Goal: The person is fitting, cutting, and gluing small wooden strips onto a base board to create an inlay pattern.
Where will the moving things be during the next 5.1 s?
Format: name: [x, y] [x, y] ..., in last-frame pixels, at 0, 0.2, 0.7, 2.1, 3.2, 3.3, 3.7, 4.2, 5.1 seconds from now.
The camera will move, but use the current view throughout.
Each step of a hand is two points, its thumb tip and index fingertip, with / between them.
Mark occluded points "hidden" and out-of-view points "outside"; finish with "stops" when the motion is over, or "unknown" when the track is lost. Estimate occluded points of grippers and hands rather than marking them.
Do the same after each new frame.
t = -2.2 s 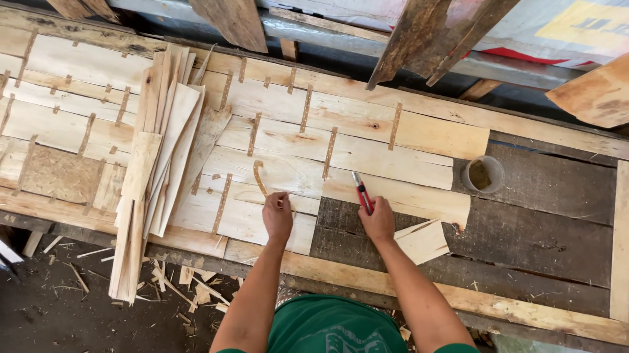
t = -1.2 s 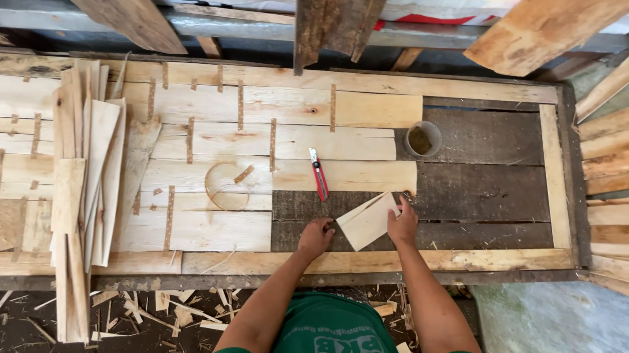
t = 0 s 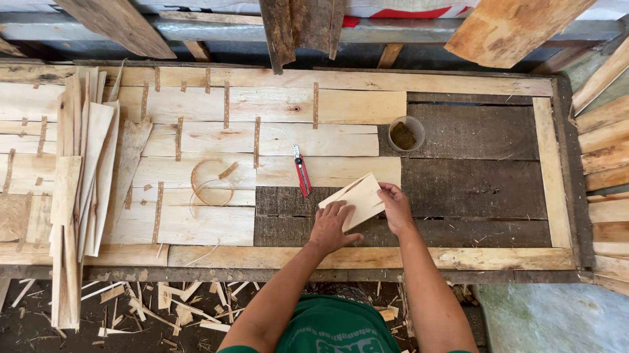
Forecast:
small rectangular veneer piece: [354, 201] [359, 197] [317, 215] [283, 203] [280, 203] stops
left hand: [362, 238]/[351, 207] [342, 210]/[343, 202] [271, 189]/[276, 190] [281, 225]/[276, 205] [253, 211]/[250, 192] [253, 211]/[252, 192] [251, 212]/[253, 193] [252, 211]/[255, 194] [259, 214]/[254, 193]
right hand: [378, 191]/[377, 186] [379, 184]/[373, 179] [345, 205]/[344, 210] [301, 177]/[307, 165] [314, 198]/[318, 194] [313, 198]/[317, 193] [313, 198]/[315, 194] [315, 198]/[316, 195] [321, 187]/[324, 186]

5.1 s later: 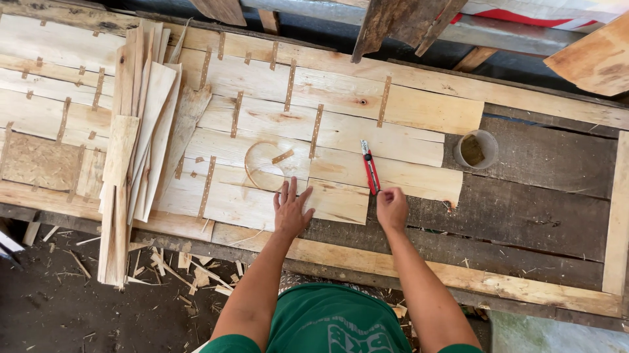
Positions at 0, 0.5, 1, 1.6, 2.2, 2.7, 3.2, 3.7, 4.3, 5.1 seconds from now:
red utility knife: [371, 168] [370, 162] [373, 171] [327, 210] [323, 209] [321, 209] [319, 209] [323, 210] [332, 211] [344, 213]
right hand: [379, 192]/[382, 191] [368, 175]/[378, 162] [376, 179]/[379, 171] [343, 216]/[326, 204] [338, 217]/[321, 203] [341, 218]/[321, 204] [337, 218]/[319, 203] [341, 218]/[322, 204] [353, 219]/[332, 205] [365, 221]/[344, 208]

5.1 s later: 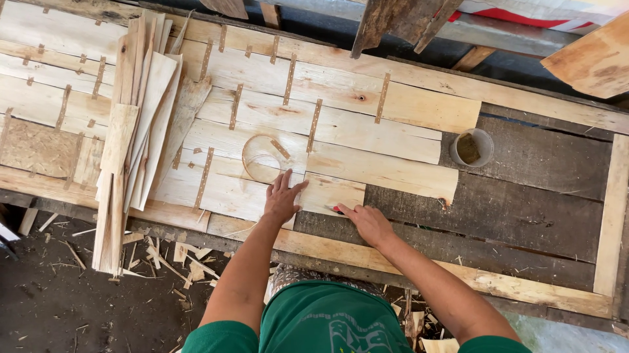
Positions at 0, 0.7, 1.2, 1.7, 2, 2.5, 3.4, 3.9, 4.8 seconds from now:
red utility knife: [339, 209] [356, 213] [366, 215] [391, 220] [353, 212] [316, 202] [313, 202] [313, 203] [318, 205]
right hand: [360, 217]/[340, 204] [379, 222]/[357, 207] [394, 224]/[370, 209] [413, 233]/[394, 217] [365, 221]/[353, 206] [334, 208]/[315, 196] [332, 208]/[313, 196] [332, 208]/[312, 196] [337, 212]/[317, 197]

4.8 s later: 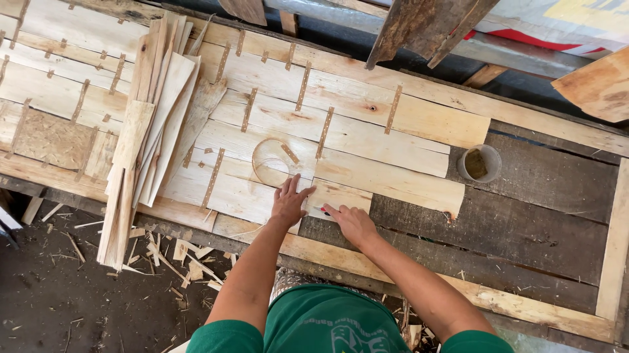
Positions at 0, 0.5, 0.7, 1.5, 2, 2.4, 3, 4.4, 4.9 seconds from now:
red utility knife: [326, 211] [342, 215] [343, 216] [402, 233] [354, 226] [384, 224] [385, 207] [359, 212] [341, 215]
narrow veneer offcut strip: hidden hidden hidden [337, 219] [328, 219] [348, 222] [418, 185] stops
left hand: [304, 215]/[314, 187] [305, 215]/[314, 188] [305, 215]/[314, 187] [305, 217]/[313, 190] [309, 219]/[314, 190] [312, 209]/[315, 189] [310, 205]/[311, 185] [324, 206]/[325, 190] [322, 204]/[323, 186]
right hand: [345, 219]/[325, 203] [362, 223]/[343, 208] [364, 226]/[345, 210] [421, 248]/[406, 227] [360, 235]/[363, 227] [378, 231]/[380, 233] [377, 213]/[382, 210] [365, 217]/[362, 207] [347, 221]/[342, 208]

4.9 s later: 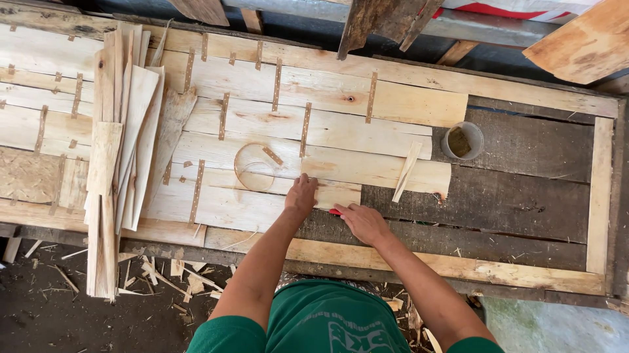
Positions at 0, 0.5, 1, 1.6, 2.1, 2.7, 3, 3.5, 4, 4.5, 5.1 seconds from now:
red utility knife: [336, 212] [337, 213] [337, 210] [367, 198] [375, 181] [369, 179] [357, 170] [350, 166] stops
small rectangular veneer piece: [332, 195] [332, 195] [334, 193] [334, 196] [338, 199] [334, 182] stops
left hand: [315, 203]/[313, 184] [315, 203]/[312, 184] [316, 202]/[315, 180] [315, 204]/[312, 183] [335, 195]/[328, 173] [329, 183]/[314, 170] [338, 186]/[340, 162] stops
right hand: [343, 217]/[336, 205] [344, 217]/[338, 205] [345, 217]/[338, 205] [357, 208]/[364, 206] [369, 191]/[369, 190] [365, 186]/[368, 174] [356, 183]/[364, 160] [350, 178]/[358, 156] [349, 180]/[357, 156] stops

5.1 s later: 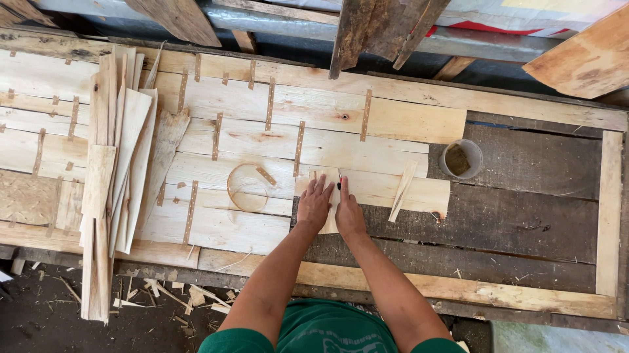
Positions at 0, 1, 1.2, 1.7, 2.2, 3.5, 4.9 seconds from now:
red utility knife: [340, 184] [340, 187] [340, 188] [339, 194] [340, 199] [340, 183] [339, 194]
right hand: [342, 205]/[347, 177] [341, 208]/[346, 180] [340, 208]/[346, 181] [340, 212]/[346, 185] [341, 219]/[347, 191] [339, 199]/[348, 176] [338, 212]/[345, 187]

